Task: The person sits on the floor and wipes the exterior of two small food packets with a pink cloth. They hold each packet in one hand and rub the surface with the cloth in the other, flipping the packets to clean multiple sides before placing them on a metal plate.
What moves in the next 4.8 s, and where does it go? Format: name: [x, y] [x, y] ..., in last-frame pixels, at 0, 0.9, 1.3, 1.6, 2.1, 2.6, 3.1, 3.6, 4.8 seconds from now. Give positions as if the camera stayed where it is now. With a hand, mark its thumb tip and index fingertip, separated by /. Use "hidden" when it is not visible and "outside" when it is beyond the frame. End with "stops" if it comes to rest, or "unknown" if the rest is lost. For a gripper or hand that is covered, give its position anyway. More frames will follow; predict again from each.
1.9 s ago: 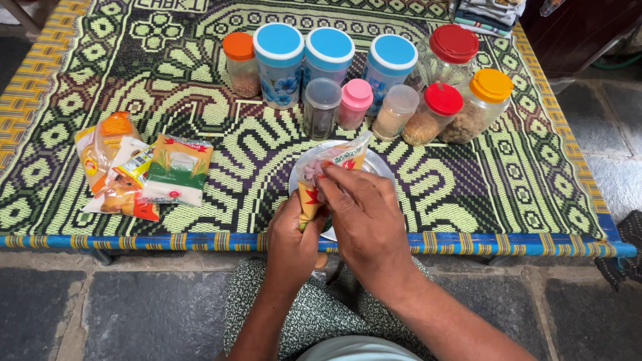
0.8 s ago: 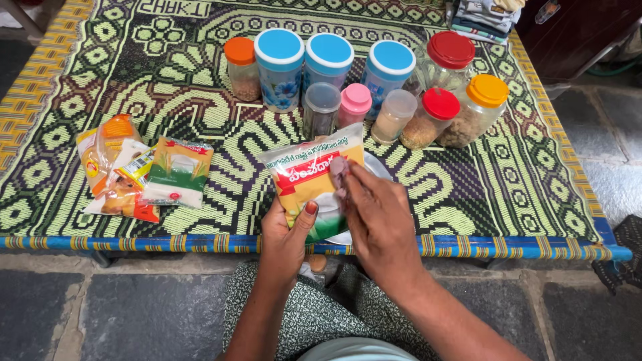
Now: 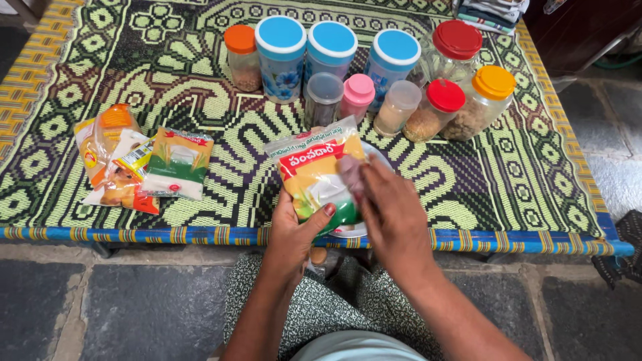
small pink cloth: [350, 172] [340, 197] [343, 191] [338, 191] [351, 177] [327, 189] [346, 173] [332, 184] [333, 168]
left hand: [331, 206]/[316, 177] [326, 209]/[318, 178] [321, 193]/[320, 183] [320, 197]/[316, 182] [333, 203]/[327, 185] [332, 204]/[331, 187] [335, 211]/[334, 192] [338, 210]/[337, 190] [338, 212]/[344, 194]
right hand: [358, 198]/[365, 171] [363, 215]/[354, 194] [366, 215]/[357, 189] [355, 216]/[350, 190] [364, 205]/[357, 175] [350, 215]/[335, 188] [360, 206]/[348, 176] [354, 216]/[342, 187] [347, 202]/[342, 176]

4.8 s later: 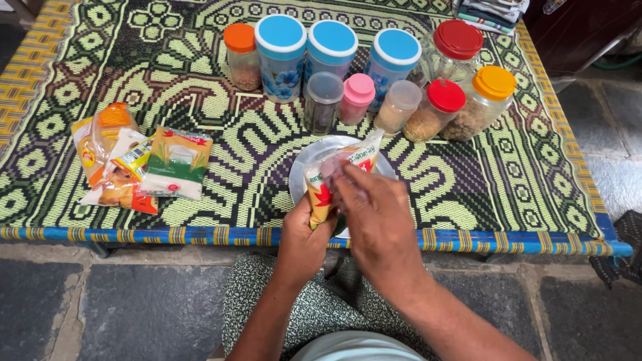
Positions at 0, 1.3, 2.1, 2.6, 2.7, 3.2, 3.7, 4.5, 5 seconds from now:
yellow and green sugar packet: [329, 187] [328, 188] [330, 184] [329, 184] [329, 181] [335, 188] [337, 194] [352, 214] [337, 202]
small pink cloth: [332, 168] [346, 168] [338, 176] [334, 174] [330, 175] [369, 147] [377, 169] [380, 175] [363, 200]
left hand: [336, 212]/[342, 194] [327, 203]/[312, 168] [332, 210]/[332, 180] [331, 211]/[331, 179] [330, 210]/[330, 179] [334, 209]/[332, 179] [318, 199]/[327, 183] [333, 207]/[346, 200] [330, 201]/[333, 184]
right hand: [345, 202]/[340, 176] [363, 204]/[350, 171] [357, 207]/[344, 176] [354, 201]/[342, 174] [352, 208]/[338, 179] [373, 175]/[372, 150] [380, 195]/[382, 166] [385, 195]/[384, 176] [370, 223]/[366, 195]

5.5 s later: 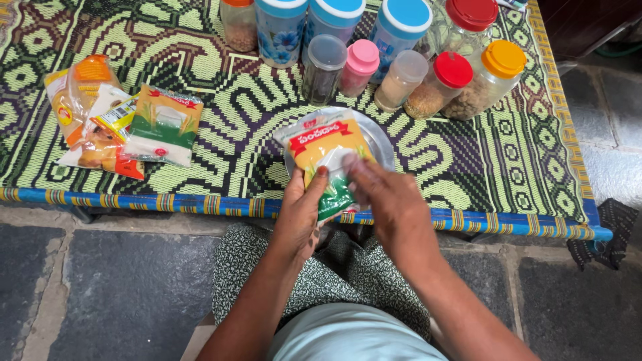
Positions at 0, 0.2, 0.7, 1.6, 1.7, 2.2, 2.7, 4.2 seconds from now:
yellow and green sugar packet: [330, 165] [333, 157] [333, 155] [338, 158] [341, 159] [339, 157] [340, 158] [340, 167]
small pink cloth: [353, 168] [344, 177] [381, 160] [364, 167] [373, 156] [353, 164] [349, 153] [368, 148]
left hand: [322, 171]/[326, 158] [340, 184]/[330, 155] [333, 188]/[329, 156] [340, 193]/[343, 164] [340, 195]/[342, 165] [338, 191]/[345, 165] [337, 193]/[346, 163] [345, 200]/[347, 165]
right hand: [366, 197]/[353, 167] [367, 205]/[351, 173] [388, 192]/[383, 162] [372, 192]/[369, 163] [379, 184]/[379, 153] [370, 195]/[361, 161] [367, 192]/[355, 155] [369, 184]/[373, 146]

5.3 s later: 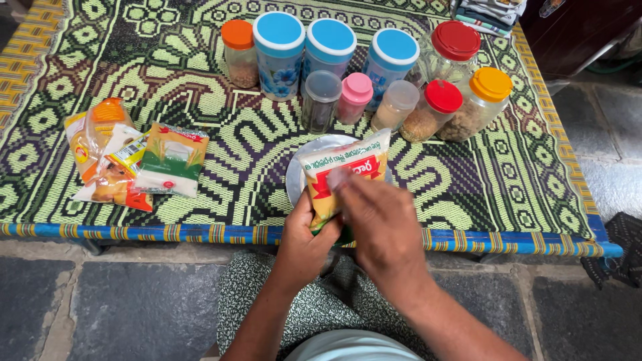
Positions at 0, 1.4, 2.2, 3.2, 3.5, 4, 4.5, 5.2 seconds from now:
yellow and green sugar packet: [339, 187] [336, 194] [317, 181] [320, 191] [317, 188] [321, 186] [326, 188] [332, 191]
small pink cloth: [338, 180] [340, 166] [333, 204] [369, 168] [367, 189] [352, 193] [360, 174] [359, 178]
left hand: [341, 217]/[340, 183] [314, 201]/[335, 188] [301, 184]/[299, 163] [313, 200]/[314, 195] [315, 199]/[310, 179] [322, 202]/[319, 185] [330, 208]/[328, 184] [335, 209]/[336, 189]
right hand: [348, 209]/[344, 180] [350, 201]/[347, 166] [347, 233]/[338, 204] [376, 199]/[373, 174] [373, 218]/[370, 191] [363, 217]/[359, 191] [367, 210]/[363, 175] [369, 209]/[364, 177]

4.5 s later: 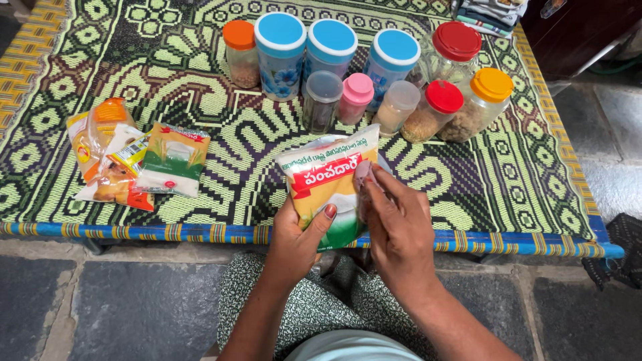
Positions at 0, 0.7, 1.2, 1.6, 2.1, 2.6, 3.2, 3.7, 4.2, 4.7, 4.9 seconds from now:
yellow and green sugar packet: [329, 189] [334, 192] [336, 187] [336, 189] [337, 191] [331, 186] [343, 193] [338, 191] [331, 186] stops
small pink cloth: [363, 175] [362, 179] [345, 183] [343, 172] [346, 168] [341, 169] [386, 160] [364, 181] [334, 174] [349, 188] [335, 193]
right hand: [370, 211]/[366, 177] [372, 211]/[366, 179] [366, 212]/[356, 181] [361, 212]/[347, 178] [365, 207]/[349, 173] [349, 233]/[342, 183] [389, 185]/[390, 152] [377, 200]/[373, 167] [343, 212]/[337, 176] [355, 211]/[354, 182] [343, 238]/[336, 199]

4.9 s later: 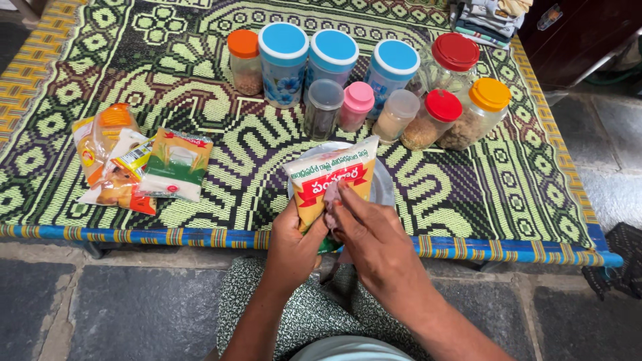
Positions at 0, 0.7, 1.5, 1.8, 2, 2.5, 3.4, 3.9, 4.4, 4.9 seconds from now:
yellow and green sugar packet: [330, 193] [334, 195] [336, 199] stops
small pink cloth: [334, 199] [340, 195] [351, 191] [357, 188] [350, 199] [361, 187] [370, 182] [356, 193] [364, 182] [369, 182]
left hand: [327, 215]/[330, 196] [333, 217]/[338, 195] [335, 220]/[340, 200] [335, 220]/[339, 199] [335, 219]/[338, 199] [336, 222]/[341, 202] [335, 223]/[340, 201] [334, 222]/[339, 200] [336, 223]/[341, 202] [341, 222]/[342, 200]
right hand: [342, 242]/[335, 204] [346, 228]/[348, 195] [359, 211]/[357, 186] [364, 208]/[363, 183] [361, 209]/[363, 185] [368, 202]/[371, 176] [377, 202]/[379, 173] [368, 208]/[371, 180] [372, 204]/[376, 173] [375, 203]/[377, 175]

